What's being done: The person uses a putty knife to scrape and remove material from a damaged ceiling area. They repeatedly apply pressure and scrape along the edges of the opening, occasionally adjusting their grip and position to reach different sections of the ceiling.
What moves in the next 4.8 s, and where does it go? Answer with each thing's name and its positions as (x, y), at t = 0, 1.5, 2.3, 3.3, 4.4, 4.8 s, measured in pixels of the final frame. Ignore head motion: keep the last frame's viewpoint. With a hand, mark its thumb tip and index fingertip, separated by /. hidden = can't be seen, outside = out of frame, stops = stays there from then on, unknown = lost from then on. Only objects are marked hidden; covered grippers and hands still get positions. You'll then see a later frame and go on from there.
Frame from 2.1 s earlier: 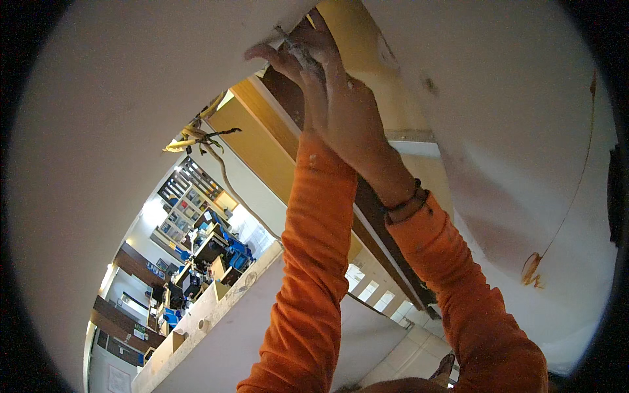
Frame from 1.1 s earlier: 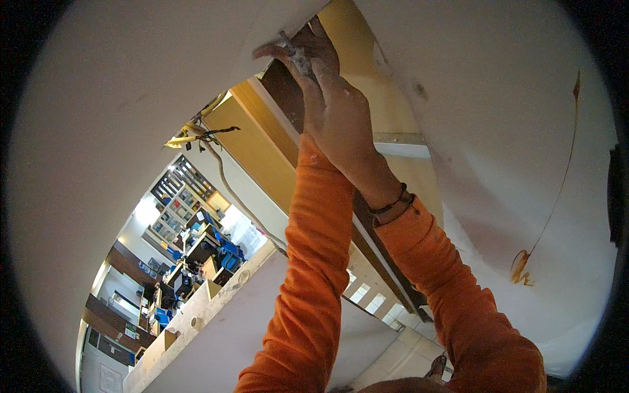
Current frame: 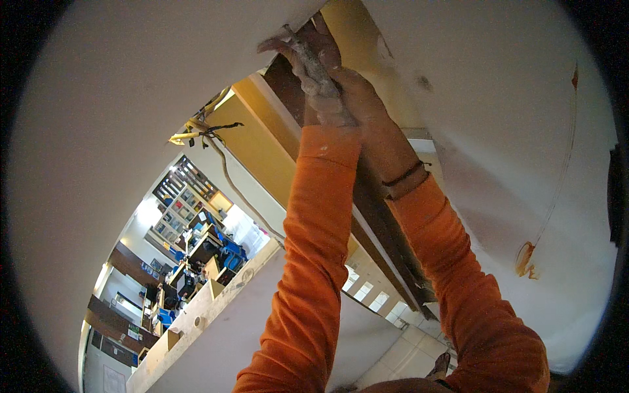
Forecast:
dusty gray screwdriver: (319, 77) (291, 63) (304, 83) (287, 94) (311, 92) (315, 82)
right hand: (319, 57)/(302, 71) (307, 59)/(308, 78) (313, 34)/(315, 16) (274, 16)/(271, 9) (299, 20)/(294, 15) (280, 18)/(281, 13)

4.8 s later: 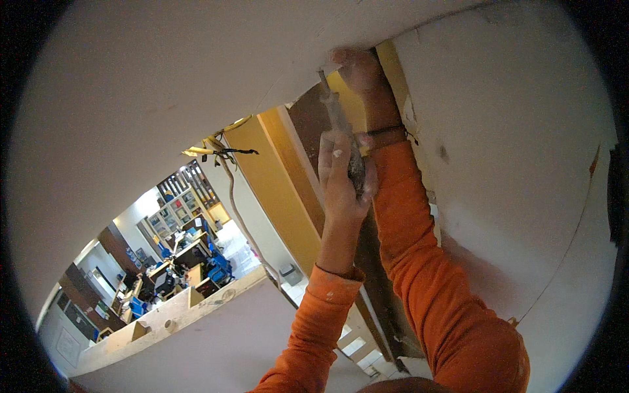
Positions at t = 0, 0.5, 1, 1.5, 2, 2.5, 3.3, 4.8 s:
left hand: (335, 141)/(347, 139) (324, 136)/(351, 121) (341, 131)/(349, 125) (324, 133)/(354, 110) (349, 126)/(334, 106) (320, 124)/(348, 111) (345, 111)/(336, 105) (314, 108)/(340, 97)
right hand: (322, 54)/(325, 49) (324, 54)/(320, 52) (323, 49)/(316, 41) (323, 52)/(319, 35) (309, 45)/(319, 18) (313, 59)/(303, 41) (311, 60)/(311, 51) (330, 68)/(326, 39)

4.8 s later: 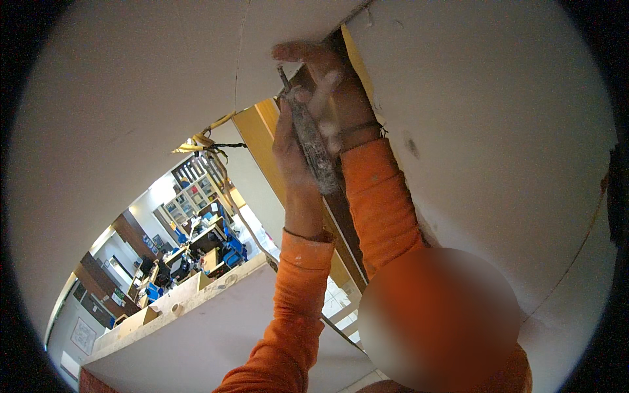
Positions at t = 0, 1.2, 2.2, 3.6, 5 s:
dusty gray screwdriver: (307, 132) (316, 129) (301, 132) (311, 128) (291, 128)
left hand: (278, 103)/(303, 90) (278, 84)/(301, 69) (275, 96)/(298, 85) (294, 124)/(309, 104) (293, 128)/(293, 118)
right hand: (281, 64)/(282, 32) (289, 81)/(280, 64) (274, 53)/(273, 37) (273, 59)/(273, 44) (261, 61)/(270, 43)

